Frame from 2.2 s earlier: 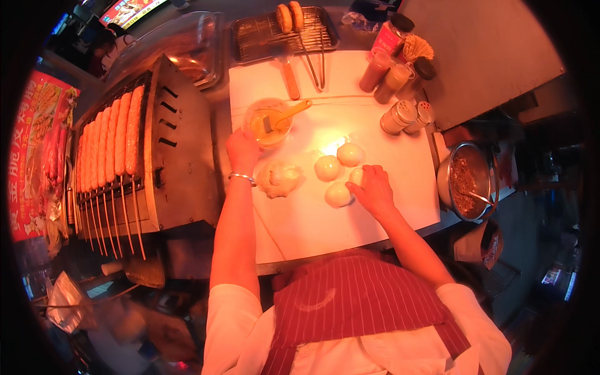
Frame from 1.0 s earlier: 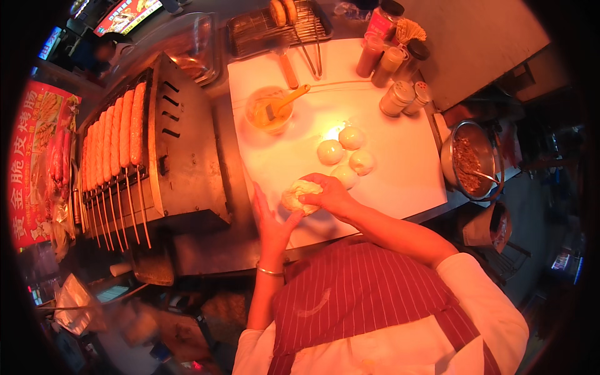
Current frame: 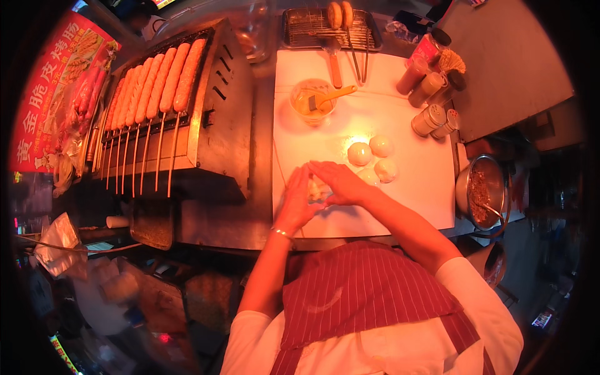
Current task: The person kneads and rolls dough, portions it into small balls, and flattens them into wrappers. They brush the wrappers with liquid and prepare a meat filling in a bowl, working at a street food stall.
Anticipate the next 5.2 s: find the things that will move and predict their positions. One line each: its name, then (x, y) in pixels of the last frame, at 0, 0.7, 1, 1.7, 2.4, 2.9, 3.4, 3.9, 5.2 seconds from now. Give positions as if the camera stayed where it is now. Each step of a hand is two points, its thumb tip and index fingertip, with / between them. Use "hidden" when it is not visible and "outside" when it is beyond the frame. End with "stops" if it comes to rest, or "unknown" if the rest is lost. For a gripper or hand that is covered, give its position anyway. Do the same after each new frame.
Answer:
large lump of dough: (317, 189) (321, 172) (316, 153) stops
small dough ball: (367, 178) (367, 178) (367, 178) (369, 180) (357, 180) (360, 182) (352, 182) (373, 186) (367, 184)
metal spoon: (490, 209) (490, 209) (490, 209) (490, 209) (490, 209) (490, 209) (490, 209) (490, 209) (480, 202)
left hand: (317, 198)/(308, 167) (315, 186)/(313, 155) (313, 170)/(307, 138) (366, 199)/(364, 171) (354, 189)/(354, 165) (355, 191)/(360, 173) (346, 195)/(345, 166) (380, 211)/(379, 186) (454, 205)/(451, 191)
right hand: (324, 195)/(309, 165) (331, 184)/(318, 158) (325, 163)/(316, 138) (380, 180)/(389, 161) (373, 179)/(381, 165) (374, 182)/(381, 163) (369, 193)/(379, 164) (456, 220)/(464, 211) (490, 214)/(485, 205)

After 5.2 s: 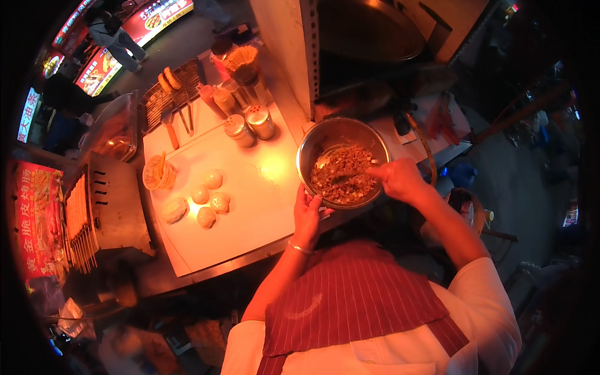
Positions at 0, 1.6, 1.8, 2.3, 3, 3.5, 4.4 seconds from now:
metal spoon: (356, 173) (354, 172) (353, 171) (372, 156) (365, 161) (357, 167) (351, 180)
right hand: (382, 179)/(369, 172) (367, 165)/(367, 161) (366, 169)/(361, 166) (381, 154)/(381, 153) (379, 165)/(374, 165) (374, 183)/(370, 182) (377, 185)/(367, 179)

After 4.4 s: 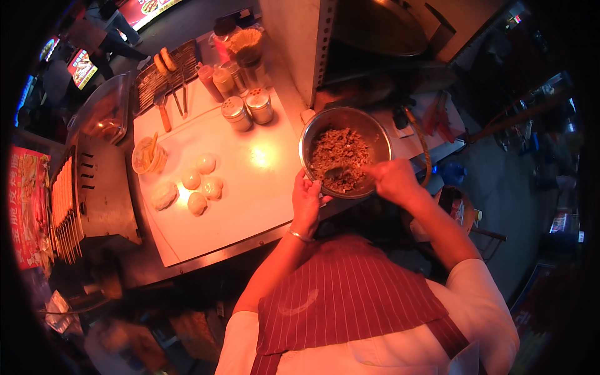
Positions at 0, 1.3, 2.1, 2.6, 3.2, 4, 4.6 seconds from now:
metal spoon: (351, 170) (360, 172) (365, 177) (367, 172) (359, 161) (374, 146) (383, 180)
small bit of meat filling: hidden hidden hidden hidden hidden (313, 171) (298, 208)
left hand: (319, 180)/(309, 166) (317, 178)/(308, 166) (316, 178)/(307, 166) (316, 178)/(307, 166) (281, 153)/(300, 136) (270, 147)/(298, 118) (263, 176)/(284, 150)
right hand: (376, 175)/(365, 169) (372, 177)/(371, 177) (377, 180)/(375, 179) (381, 174)/(378, 171) (386, 175)/(381, 166) (399, 166)/(394, 157) (477, 304)/(478, 290)

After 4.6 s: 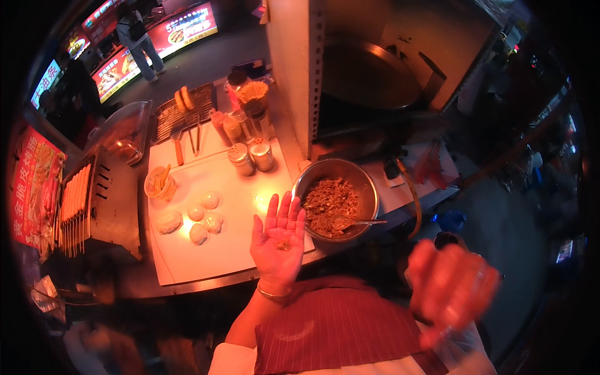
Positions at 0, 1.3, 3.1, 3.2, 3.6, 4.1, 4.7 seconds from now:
left hand: (255, 215)/(275, 195) outside/(431, 304) unknown
right hand: (430, 332)/(430, 319) (481, 374)/outside unknown

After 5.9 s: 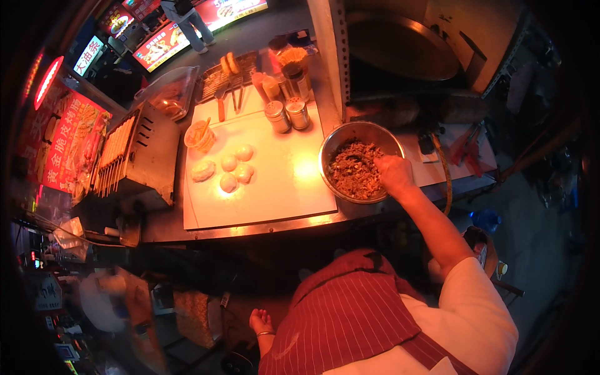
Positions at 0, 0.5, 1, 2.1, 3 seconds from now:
metal spoon: (364, 159) (365, 180) (371, 166) (370, 181) hidden
left hand: (254, 310)/(254, 308) (253, 306)/(253, 305) (252, 306)/(253, 305) (257, 305)/(257, 303) (268, 320)/(266, 320)
right hand: (382, 165)/(381, 166) (381, 186)/(380, 189) (387, 173)/(387, 175) (375, 204)/(382, 188) (327, 241)/(320, 227)

